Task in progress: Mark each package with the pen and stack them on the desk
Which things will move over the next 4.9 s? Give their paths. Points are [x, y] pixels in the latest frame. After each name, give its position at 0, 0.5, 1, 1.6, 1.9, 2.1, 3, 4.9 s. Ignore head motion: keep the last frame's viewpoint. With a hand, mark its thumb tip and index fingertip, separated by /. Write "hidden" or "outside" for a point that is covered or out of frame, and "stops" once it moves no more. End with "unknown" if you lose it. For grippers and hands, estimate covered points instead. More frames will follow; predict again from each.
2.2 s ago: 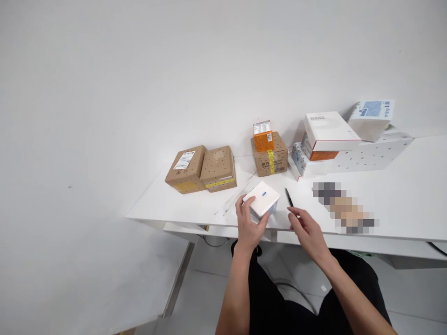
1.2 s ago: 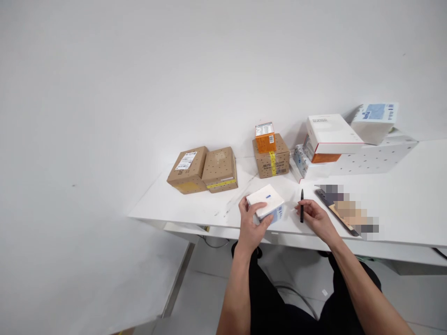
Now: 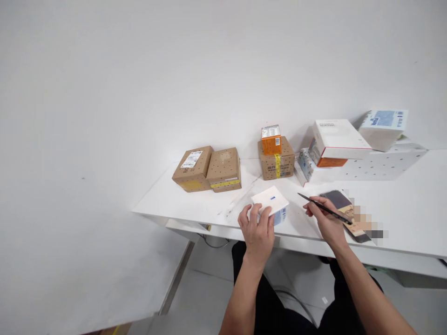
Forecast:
black pen: [324, 207] hidden [263, 189] [264, 189] [310, 187] [297, 199] [304, 203] [304, 203]
smartphone with picture case: [349, 216] [349, 216] [349, 216] [349, 216] [349, 216] [349, 216] [346, 211] [285, 238]
right hand: [309, 202]/[311, 200] [277, 188]/[276, 193] [271, 192]/[275, 202] [272, 192]/[276, 202] [303, 185]/[299, 196] [296, 203]/[299, 206] [334, 212]/[345, 206] [290, 217]/[266, 215]

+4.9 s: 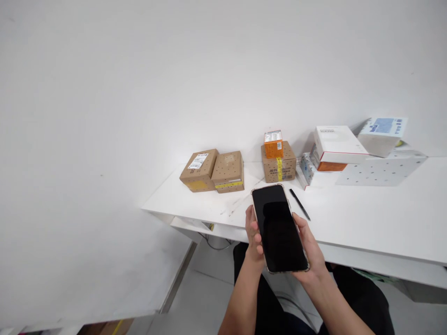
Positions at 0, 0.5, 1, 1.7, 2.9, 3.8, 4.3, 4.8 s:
white and blue tissue pack: hidden hidden hidden [269, 205] [322, 185] [351, 130] [350, 127] [344, 116]
smartphone with picture case: [279, 228] [279, 228] [295, 225] [342, 214] hidden [348, 221] stops
flat dotted cardboard box: [228, 171] [228, 171] [228, 171] [228, 171] [228, 171] [228, 170] [231, 167] [235, 183]
right hand: [287, 213]/[265, 212] [285, 213]/[259, 212] [300, 211]/[276, 207] [333, 218]/[342, 207] [340, 200]/[339, 194] [385, 123]/[376, 134] [359, 128]/[391, 111] [337, 132]/[366, 106]

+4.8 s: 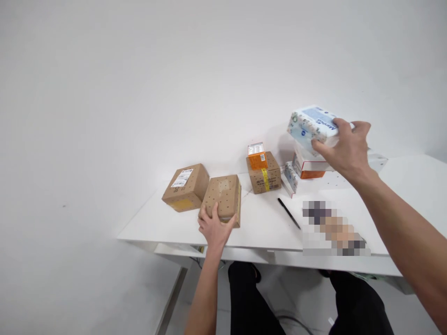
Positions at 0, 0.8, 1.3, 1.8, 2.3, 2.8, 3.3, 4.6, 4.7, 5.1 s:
white and blue tissue pack: [316, 129] [258, 141] stops
flat dotted cardboard box: [222, 200] [238, 213] [253, 220] [251, 227] [253, 220] [253, 222] [256, 222] stops
left hand: [233, 214]/[216, 204] [238, 232]/[218, 221] [223, 231]/[216, 222] [218, 234]/[212, 223] [226, 241]/[224, 230] [225, 241]/[224, 234] [226, 242]/[226, 236] [227, 241]/[225, 231] stops
right hand: [312, 144]/[333, 120] [261, 192]/[260, 186] [286, 222]/[287, 208] [290, 235]/[283, 217] [284, 241]/[280, 228] [289, 233]/[284, 223] [291, 233]/[286, 223] [291, 221]/[290, 217] [291, 221]/[291, 220] [295, 222]/[293, 221]

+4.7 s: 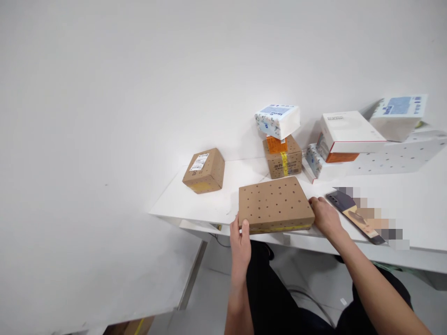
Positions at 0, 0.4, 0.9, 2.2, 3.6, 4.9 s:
black pen: [306, 196] [309, 197] [312, 199] [306, 187] [360, 200] [309, 207]
smartphone with picture case: [362, 217] [362, 217] [362, 217] [362, 217] [362, 217] [373, 237]
left hand: [244, 221]/[241, 212] [246, 220]/[242, 210] [248, 218]/[244, 209] [279, 224]/[281, 214] [270, 216]/[269, 209] [265, 214]/[266, 210]
right hand: [310, 207]/[309, 205] [314, 208]/[312, 207] [313, 206]/[312, 207] [288, 188]/[289, 192] [329, 188]/[324, 186] [378, 227]/[355, 222]

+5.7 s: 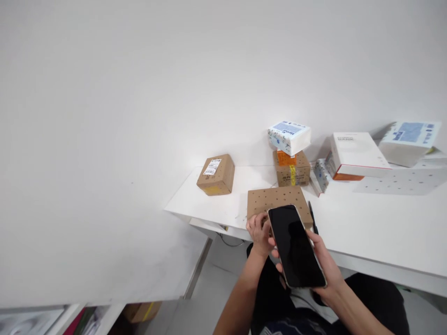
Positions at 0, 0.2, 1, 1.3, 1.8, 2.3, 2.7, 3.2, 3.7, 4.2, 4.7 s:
smartphone with picture case: [296, 247] [295, 244] [297, 239] [302, 243] [338, 237] [368, 236] [360, 225] [361, 233] stops
flat dotted cardboard box: [278, 207] [278, 208] [280, 205] [280, 207] [277, 209] [280, 208] [280, 209] [279, 209] [260, 200] [255, 175] [256, 174]
left hand: [272, 225]/[273, 220] [272, 225]/[272, 220] [269, 223]/[270, 218] [270, 224]/[271, 219] [272, 223]/[273, 219] [272, 222]/[273, 218] [271, 224]/[273, 219] [250, 224]/[248, 228] [250, 214]/[243, 206] [243, 184]/[239, 180] [208, 183]/[199, 184]
right hand: [300, 232]/[277, 234] [299, 229]/[277, 230] [297, 224]/[277, 221] [302, 228]/[281, 224] [341, 225]/[317, 217] [379, 226]/[349, 219] [345, 226]/[354, 218] [318, 222]/[316, 209] [273, 226]/[271, 209] [263, 217]/[260, 202] [260, 228]/[256, 219]

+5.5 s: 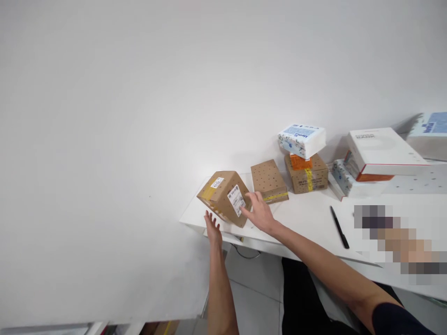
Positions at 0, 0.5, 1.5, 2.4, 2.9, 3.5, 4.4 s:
cardboard box with white shipping label: [225, 197] [241, 227] [287, 215] [296, 216] [296, 222] [298, 222] [299, 219]
left hand: [203, 216]/[208, 210] [219, 247]/[223, 234] unknown
right hand: [241, 208]/[243, 195] [259, 266]/[257, 230] [330, 228]/[323, 214] [345, 226]/[335, 216] [340, 252]/[335, 232] [350, 235]/[337, 228] [342, 226]/[337, 215]

